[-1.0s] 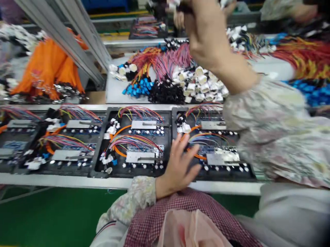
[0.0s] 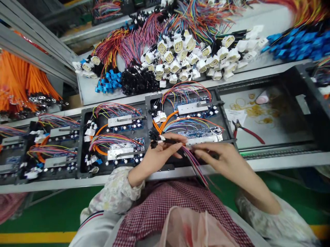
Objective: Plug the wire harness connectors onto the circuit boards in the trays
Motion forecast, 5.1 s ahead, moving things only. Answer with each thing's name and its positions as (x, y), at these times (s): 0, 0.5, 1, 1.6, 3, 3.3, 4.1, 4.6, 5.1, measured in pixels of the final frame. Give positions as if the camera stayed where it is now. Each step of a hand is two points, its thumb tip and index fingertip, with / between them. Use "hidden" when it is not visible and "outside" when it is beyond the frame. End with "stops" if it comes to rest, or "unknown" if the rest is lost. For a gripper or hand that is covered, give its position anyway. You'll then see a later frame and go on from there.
wire harness with black connectors: (178, 144) (167, 139) (165, 137) (171, 132) (170, 132) (170, 132) (167, 129) (169, 133) (171, 133)
left hand: (184, 143)/(189, 144) (171, 139)/(175, 139) (170, 136)/(173, 134) (176, 131)/(180, 126) (174, 129)/(178, 126) (174, 128)/(178, 125) (171, 127)/(175, 124) (173, 129)/(178, 126) (172, 130)/(178, 126)
right hand: (196, 149)/(192, 150) (185, 132)/(185, 133) (183, 133)/(184, 133) (217, 130)/(217, 129) (214, 131)/(213, 131) (213, 131)/(213, 131) (206, 138)/(205, 140) (200, 135)/(197, 135) (200, 134)/(197, 134)

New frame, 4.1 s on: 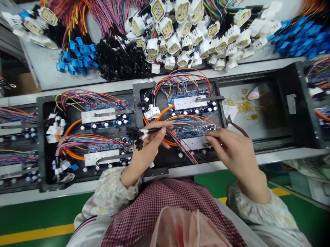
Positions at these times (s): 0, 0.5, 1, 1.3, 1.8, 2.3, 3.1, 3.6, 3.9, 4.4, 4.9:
wire harness with black connectors: (162, 130) (164, 133) (165, 133) (166, 132) stops
left hand: (168, 129)/(172, 124) (171, 132)/(176, 127) (169, 133)/(176, 127) (170, 132)/(178, 127) (172, 130)/(178, 126) (172, 130)/(178, 126) (173, 131)/(178, 126) stops
right hand: (205, 141)/(203, 142) (197, 135)/(193, 134) (197, 133)/(193, 133) (197, 137)/(197, 135) (212, 132)/(209, 131) (210, 131)/(208, 131) (209, 131)/(205, 130) (210, 131)/(206, 131) (210, 132)/(205, 131) (211, 131)/(208, 130) (208, 130)/(208, 131)

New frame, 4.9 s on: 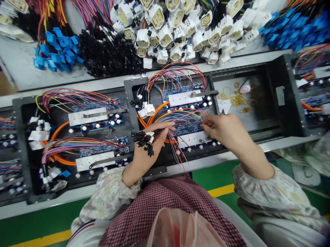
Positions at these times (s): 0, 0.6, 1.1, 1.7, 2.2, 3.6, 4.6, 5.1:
left hand: (170, 129)/(176, 125) (169, 128)/(175, 126) (168, 129)/(175, 126) (168, 129)/(175, 126) (168, 128)/(174, 127) (167, 130)/(173, 131) (166, 129)/(173, 130) (168, 128)/(172, 128)
right hand: (204, 125)/(203, 127) (202, 125)/(204, 126) (198, 124)/(204, 126) (200, 125)/(203, 127) (204, 125)/(203, 126) (203, 125)/(201, 125) (198, 137)/(199, 135) (206, 127)/(204, 125)

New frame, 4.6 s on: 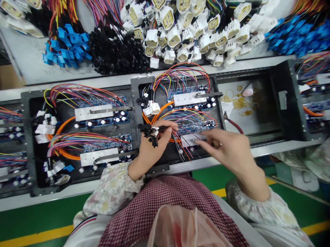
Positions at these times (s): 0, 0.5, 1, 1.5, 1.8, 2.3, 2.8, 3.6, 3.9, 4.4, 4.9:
left hand: (171, 127)/(177, 128) (173, 126)/(177, 126) (172, 126)/(178, 124) (172, 126)/(178, 126) (173, 127)/(178, 125) (174, 126)/(179, 121) stops
right hand: (201, 136)/(202, 135) (209, 127)/(207, 125) (210, 127)/(207, 125) (209, 127)/(207, 126) (209, 127)/(210, 128) (209, 128)/(210, 126) (194, 131)/(191, 130) (192, 137)/(193, 134) (191, 132)/(189, 131) (188, 130)/(186, 130) (190, 134)/(190, 132)

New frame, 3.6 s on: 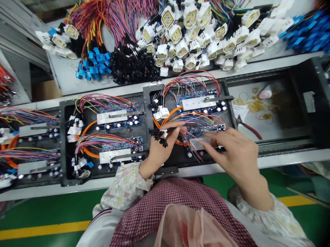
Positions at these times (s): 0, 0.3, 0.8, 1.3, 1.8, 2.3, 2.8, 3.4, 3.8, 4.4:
right hand: (201, 139)/(202, 137) (201, 135)/(199, 134) (197, 133)/(196, 133) (199, 137)/(199, 135) (206, 135)/(206, 135) (205, 138)/(206, 136) (206, 142)/(211, 145) (205, 137)/(203, 137) (204, 136)/(202, 134) (198, 135)/(197, 134)

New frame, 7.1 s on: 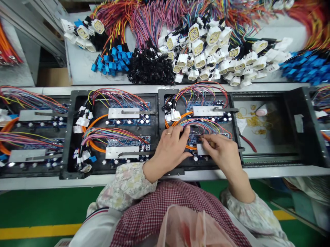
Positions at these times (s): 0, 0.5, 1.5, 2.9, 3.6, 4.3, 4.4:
wire harness with black connectors: (185, 127) (192, 128) hidden hidden hidden hidden hidden
wire harness with blue connector: hidden hidden (216, 166) (185, 145) (183, 139) (185, 135) (185, 134)
left hand: (190, 154)/(189, 128) (193, 156)/(196, 127) (223, 191)/(222, 146) (193, 145)/(195, 138) (191, 139)/(192, 134) (193, 137)/(194, 132) (193, 137)/(193, 131)
right hand: (202, 139)/(200, 139) (151, 59)/(166, 58) (226, 172)/(217, 176) (198, 141)/(194, 141) (231, 153)/(233, 161) (242, 138)/(236, 138) (242, 138)/(235, 138)

